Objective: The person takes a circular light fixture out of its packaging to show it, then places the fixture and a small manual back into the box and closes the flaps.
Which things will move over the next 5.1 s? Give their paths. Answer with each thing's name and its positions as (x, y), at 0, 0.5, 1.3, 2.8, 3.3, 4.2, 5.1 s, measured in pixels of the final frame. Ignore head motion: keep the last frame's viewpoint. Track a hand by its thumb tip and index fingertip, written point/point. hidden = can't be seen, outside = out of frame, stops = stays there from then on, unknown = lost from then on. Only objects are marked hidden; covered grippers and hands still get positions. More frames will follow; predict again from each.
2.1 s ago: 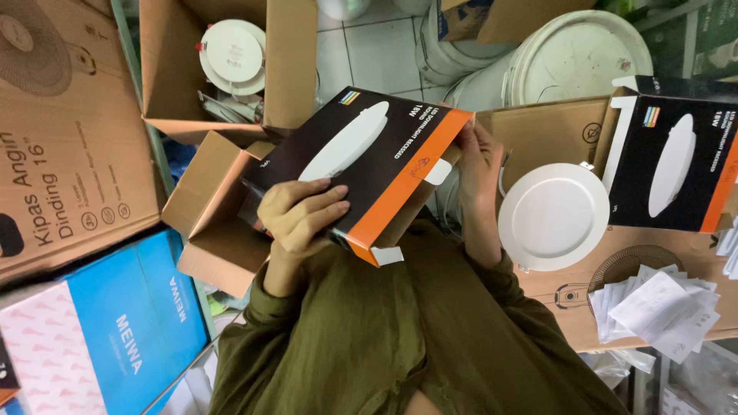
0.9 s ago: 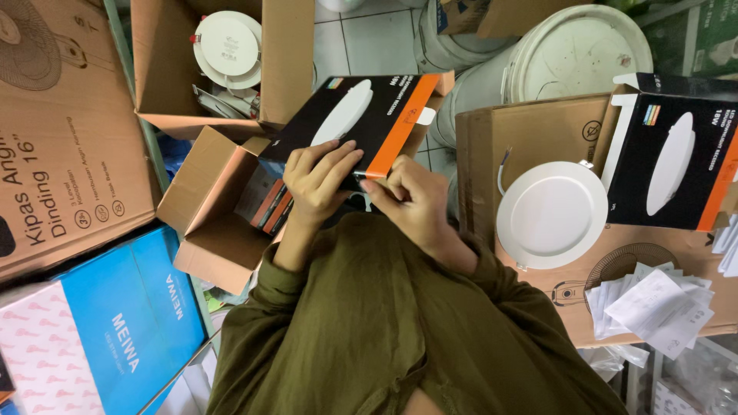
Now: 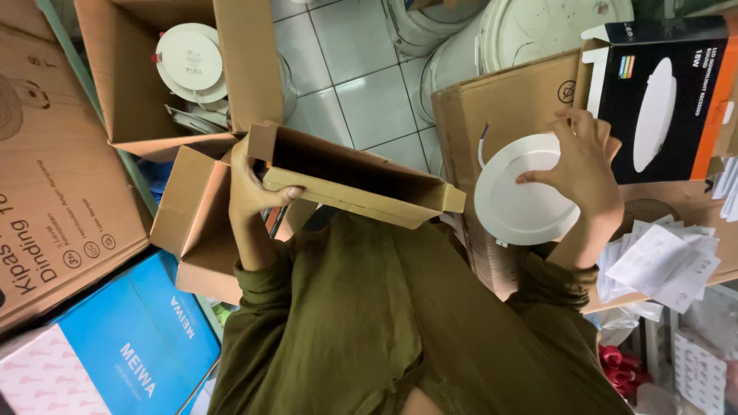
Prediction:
black and orange downlight box: (352, 179) (341, 163) (328, 166) (272, 106) (303, 99) (345, 113) (399, 168)
round white downlight: (533, 190) (547, 140) (425, 135) (456, 119) (453, 130) (417, 136) (402, 172)
left hand: (300, 190)/(285, 141) (292, 178)/(264, 131) (302, 171)/(279, 124) (287, 171)/(290, 178) (321, 179)/(325, 178) (349, 185)/(353, 181) (336, 191)/(327, 163)
right hand: (519, 186)/(545, 137) (594, 144)/(617, 140) (485, 160)/(516, 135) (516, 152)/(530, 100) (505, 162)/(531, 104) (443, 125)/(426, 91) (434, 187)/(438, 189)

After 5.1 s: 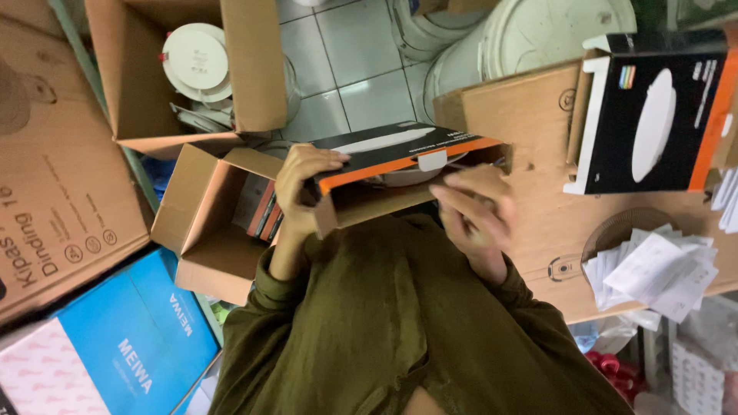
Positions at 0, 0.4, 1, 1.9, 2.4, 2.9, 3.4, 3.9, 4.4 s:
black and orange downlight box: (404, 171) (415, 186) (427, 182) (433, 181) (432, 171) (426, 179) (449, 208) (553, 253) (576, 249)
round white downlight: (406, 175) (424, 199) (440, 186) (435, 196) (435, 185) (432, 200) (440, 228) (540, 251) (571, 231)
left hand: (340, 193)/(332, 165) (347, 180)/(342, 156) (399, 201)/(384, 150) (399, 195)/(385, 156) (407, 205)/(397, 153) (372, 164)/(373, 155) (380, 194)/(382, 168) (510, 218)/(511, 184) (535, 222)/(548, 169)
right hand: (438, 190)/(442, 192) (492, 252)/(509, 226) (486, 203)/(498, 189) (510, 209)/(506, 205) (455, 195)/(461, 181) (494, 207)/(501, 205) (548, 261)/(550, 249) (645, 300)/(667, 296) (672, 202)/(734, 183)

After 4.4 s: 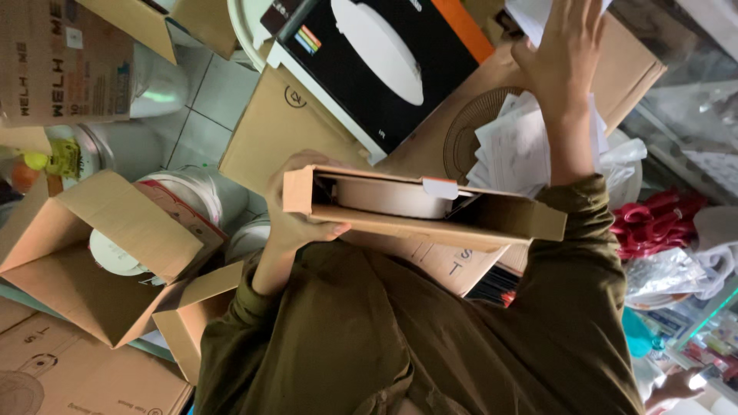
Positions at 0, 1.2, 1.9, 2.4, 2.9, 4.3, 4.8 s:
black and orange downlight box: (409, 210) (354, 211) (344, 204) (337, 202) stops
round white downlight: (392, 198) (358, 229) (343, 215) (335, 217) (332, 225) (325, 226) hidden
small white paper manual: (548, 14) (482, 268) (417, 255) (414, 224) (411, 234) (376, 211) (324, 228)
left hand: (348, 223)/(329, 165) (318, 234)/(292, 207) (332, 246)/(279, 208) (342, 244)/(286, 210) (341, 258)/(286, 212) (339, 245)/(283, 212) (340, 245)/(287, 206)
right hand: (530, 42)/outside (482, 296)/(497, 268) (413, 246)/(405, 236) (406, 205)/(406, 193) (420, 205)/(400, 208) (404, 227)/(387, 221) (357, 250)/(323, 242)

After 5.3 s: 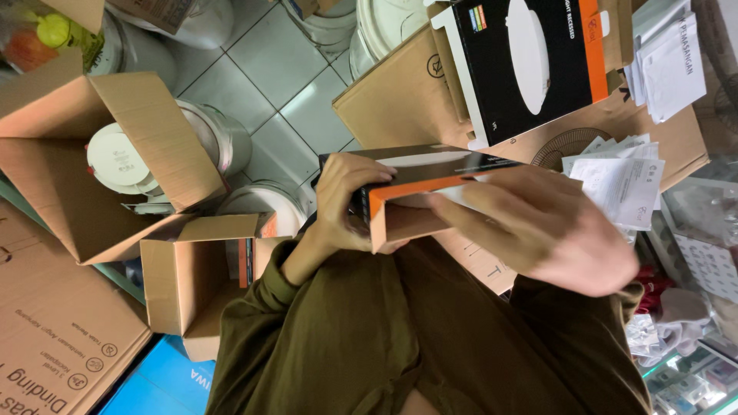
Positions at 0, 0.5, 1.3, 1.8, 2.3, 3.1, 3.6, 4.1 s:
black and orange downlight box: (421, 184) (420, 186) (409, 190) (403, 192) (407, 185) (413, 179) (410, 185) (406, 189)
left hand: (411, 229)/(382, 173) (406, 232)/(377, 175) (348, 238)/(315, 176) (372, 249)/(324, 178) (351, 220)/(333, 187) (343, 193)/(345, 188) (343, 190)/(352, 174) (344, 172)/(345, 171)
right hand: (476, 210)/(446, 200) (439, 218)/(428, 204) (521, 231)/(526, 162) (463, 258)/(492, 176) (516, 207)/(474, 168) (514, 206)/(503, 175) (474, 218)/(456, 191) (464, 218)/(441, 190)

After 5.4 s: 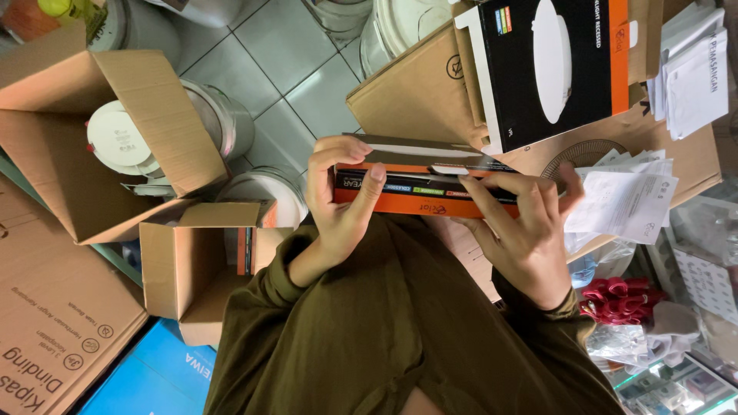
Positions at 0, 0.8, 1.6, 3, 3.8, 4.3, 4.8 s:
black and orange downlight box: (424, 182) (423, 174) (420, 177) (378, 211) (265, 258) (151, 384) (191, 365)
left hand: (382, 166)/(355, 156) (374, 153)/(357, 153) (350, 159)/(358, 154) (314, 185)/(355, 168) (234, 255)/(243, 230) (173, 396)/(145, 404) (210, 379)/(205, 378)
right hand: (460, 218)/(469, 182) (461, 205)/(478, 172) (481, 231)/(507, 174) (420, 263)/(454, 238) (365, 233)/(341, 197) (195, 325)/(154, 332) (185, 371)/(167, 381)

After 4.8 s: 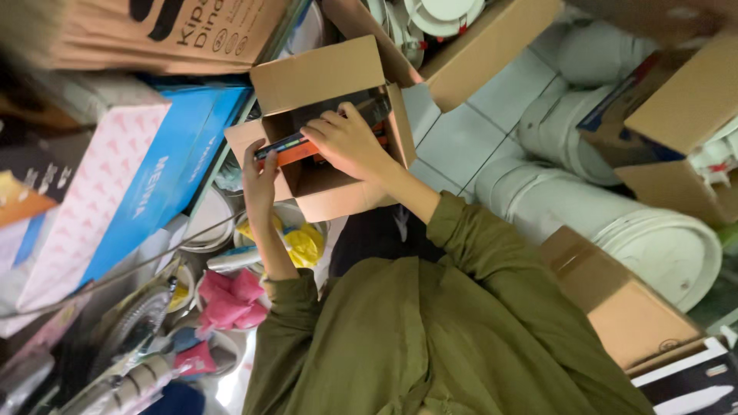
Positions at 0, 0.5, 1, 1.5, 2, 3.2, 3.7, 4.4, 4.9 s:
black and orange downlight box: (309, 138) (332, 107) (335, 103) (344, 100) (381, 50) hidden hidden hidden hidden
left hand: (273, 152)/(264, 140) (316, 92)/(297, 88) (330, 70)/(289, 52) (338, 114)/(323, 87) (449, 64)/(454, 45) outside outside outside outside
right hand: (318, 143)/(302, 127) (355, 110)/(344, 96) (358, 125)/(342, 100) (345, 122)/(348, 90) (533, 80)/(537, 63) outside outside outside outside

